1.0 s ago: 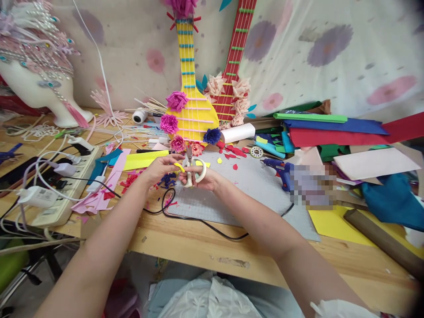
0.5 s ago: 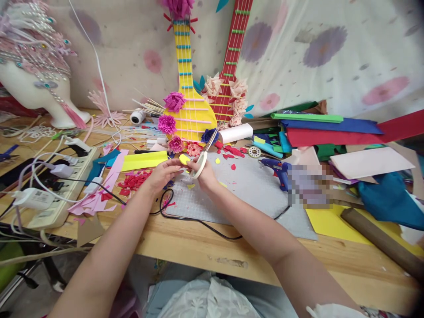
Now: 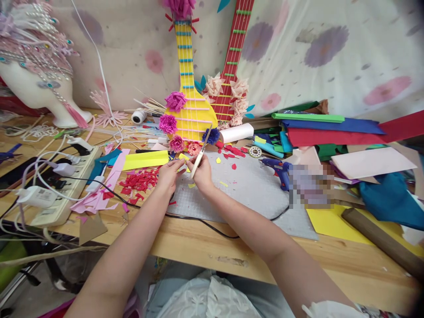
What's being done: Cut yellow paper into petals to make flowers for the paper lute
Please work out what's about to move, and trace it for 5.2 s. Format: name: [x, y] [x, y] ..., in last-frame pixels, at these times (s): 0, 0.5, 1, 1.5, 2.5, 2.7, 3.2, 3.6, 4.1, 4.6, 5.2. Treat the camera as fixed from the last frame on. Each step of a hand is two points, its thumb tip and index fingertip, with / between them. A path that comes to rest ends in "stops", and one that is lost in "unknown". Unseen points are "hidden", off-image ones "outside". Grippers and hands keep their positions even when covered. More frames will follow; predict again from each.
white-handled scissors: [201, 153] [198, 164] [193, 164] [191, 164] [187, 169] [187, 169] [188, 168] [189, 169] [191, 171] stops
small yellow paper petal: [184, 158] [177, 148] [180, 152] [178, 154] [174, 157] [175, 158] [177, 157] [176, 159] [176, 163] [176, 165] [175, 167]
left hand: [186, 159]/[183, 161] [178, 152]/[176, 152] [183, 153]/[180, 154] [180, 156]/[178, 155] [174, 160]/[172, 158] [176, 160]/[174, 159] [177, 160]/[175, 159] [177, 160]/[176, 160] [179, 163]/[176, 163] [177, 166]/[176, 164] [176, 166]/[175, 164]
right hand: [185, 159]/[193, 159] [191, 171]/[201, 179] [187, 169]/[193, 177] [184, 170]/[193, 177] [180, 175]/[191, 182] [180, 173]/[191, 182] [180, 172]/[191, 180] [182, 174]/[194, 180] [187, 179]/[200, 182] stops

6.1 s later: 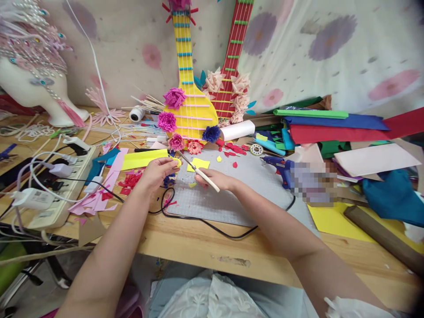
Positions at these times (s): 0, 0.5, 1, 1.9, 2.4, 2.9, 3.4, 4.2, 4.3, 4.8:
white-handled scissors: [197, 170] [206, 170] [201, 171] [209, 152] [210, 151] [207, 154] [210, 166] [206, 164] [206, 162] [203, 166]
small yellow paper petal: [178, 163] [188, 166] [183, 166] [194, 164] [196, 162] [193, 162] [187, 162] [181, 162] stops
left hand: [180, 163]/[177, 162] [191, 165]/[188, 160] [184, 165]/[182, 162] [195, 164]/[191, 164] [199, 164]/[199, 164] [197, 163]/[194, 162] [191, 164]/[186, 160] [185, 164]/[179, 161] [183, 163]/[179, 161] [181, 161]/[177, 160]
right hand: [191, 179]/[201, 182] [203, 182]/[211, 173] [197, 180]/[207, 174] [193, 165]/[202, 160] [195, 165]/[205, 159] [197, 167]/[205, 163] [207, 178]/[217, 169] [201, 173]/[214, 168] [201, 170]/[213, 167] [199, 176]/[209, 169]

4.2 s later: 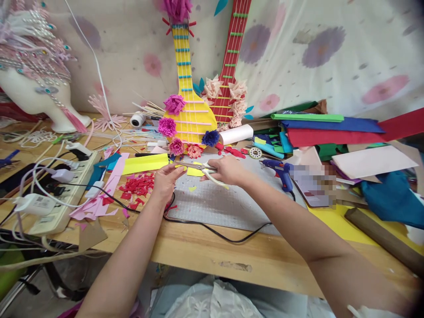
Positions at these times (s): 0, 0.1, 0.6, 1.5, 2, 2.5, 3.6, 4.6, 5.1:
white-handled scissors: [205, 168] [206, 166] [203, 170] [208, 154] [203, 157] [203, 157] [210, 167] [204, 169] [203, 170]
small yellow paper petal: [182, 166] [181, 166] [181, 164] [182, 167] [190, 169] [189, 168] [186, 164] stops
right hand: [201, 177]/[214, 172] [201, 174]/[213, 171] [199, 180]/[209, 172] [197, 164]/[206, 166] [188, 170]/[198, 166] [189, 170]/[197, 167] [203, 177]/[210, 174] [198, 182]/[209, 174] [200, 180]/[211, 175]

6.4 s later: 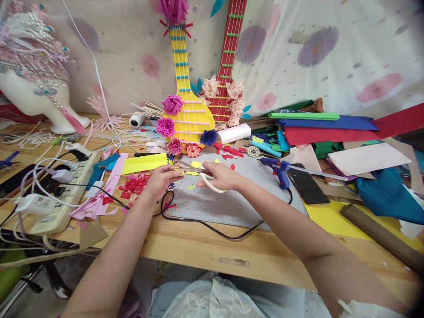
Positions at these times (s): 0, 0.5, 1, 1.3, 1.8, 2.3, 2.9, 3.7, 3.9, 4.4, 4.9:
white-handled scissors: [200, 172] [199, 176] [199, 177] [204, 158] [208, 157] [215, 158] [210, 171] [205, 172] [202, 172] [205, 164] [223, 157]
small yellow paper petal: [180, 171] [179, 170] [181, 173] [181, 171] [193, 167] [199, 170] [190, 167] [185, 170] [181, 170] [179, 170] [208, 168]
left hand: [182, 173]/[178, 172] [184, 174]/[180, 170] [184, 174]/[181, 170] [186, 173]/[182, 173] [196, 171]/[193, 170] [200, 168]/[197, 168] [196, 171]/[191, 167] [190, 171]/[188, 167] [185, 171]/[183, 166] [179, 169]/[177, 169] [210, 167]/[207, 168]
right hand: [197, 184]/[204, 175] [194, 185]/[203, 177] [195, 183]/[206, 178] [195, 169]/[205, 173] [194, 173]/[202, 167] [200, 170]/[208, 167] [208, 186]/[218, 176] [202, 184]/[213, 179] [198, 182]/[210, 178] [197, 169]/[207, 172] [208, 170]/[214, 167]

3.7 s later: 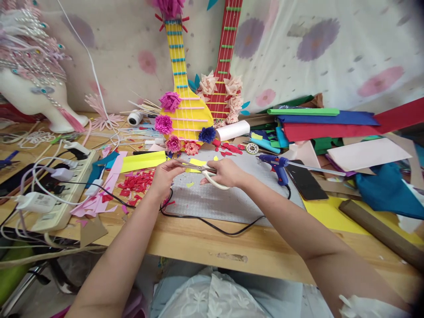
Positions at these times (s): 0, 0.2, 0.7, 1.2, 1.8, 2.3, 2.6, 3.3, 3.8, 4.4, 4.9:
white-handled scissors: [203, 170] [200, 169] [203, 161] [221, 154] [239, 153] [251, 160] [250, 160] stops
small yellow paper petal: [182, 167] [178, 167] [176, 167] [205, 165] [221, 157] [222, 156] [223, 158] [220, 157] stops
left hand: [188, 169]/[185, 164] [182, 169]/[180, 164] [177, 167]/[175, 167] [207, 165]/[204, 165] [222, 158]/[217, 157] [225, 157]/[223, 151] [224, 161]/[223, 155] [220, 156]/[222, 157] [218, 155]/[220, 154] [198, 166]/[197, 162] [195, 168]/[199, 165]
right hand: [200, 181]/[211, 176] [196, 179]/[208, 175] [195, 167]/[205, 169] [206, 168]/[212, 164] [227, 161]/[232, 161] [246, 166]/[249, 167] stops

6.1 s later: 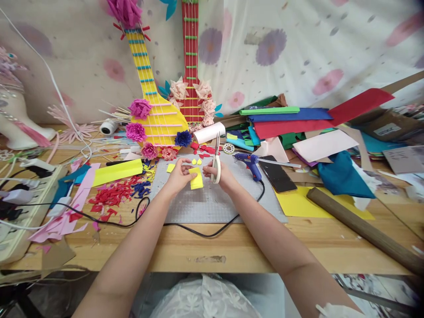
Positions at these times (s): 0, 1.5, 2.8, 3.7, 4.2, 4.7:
white-handled scissors: [217, 159] [220, 175] [219, 171] [218, 170] [219, 171] [217, 157]
left hand: [198, 173]/[190, 163] [198, 179]/[199, 167] [198, 177]/[200, 166] [198, 177]/[199, 165] [196, 177]/[196, 164] [204, 181]/[205, 170]
right hand: [202, 168]/[209, 167] [221, 185]/[228, 183] [219, 180]/[227, 178] [215, 179]/[226, 177] [222, 181]/[231, 178] [204, 171]/[211, 167]

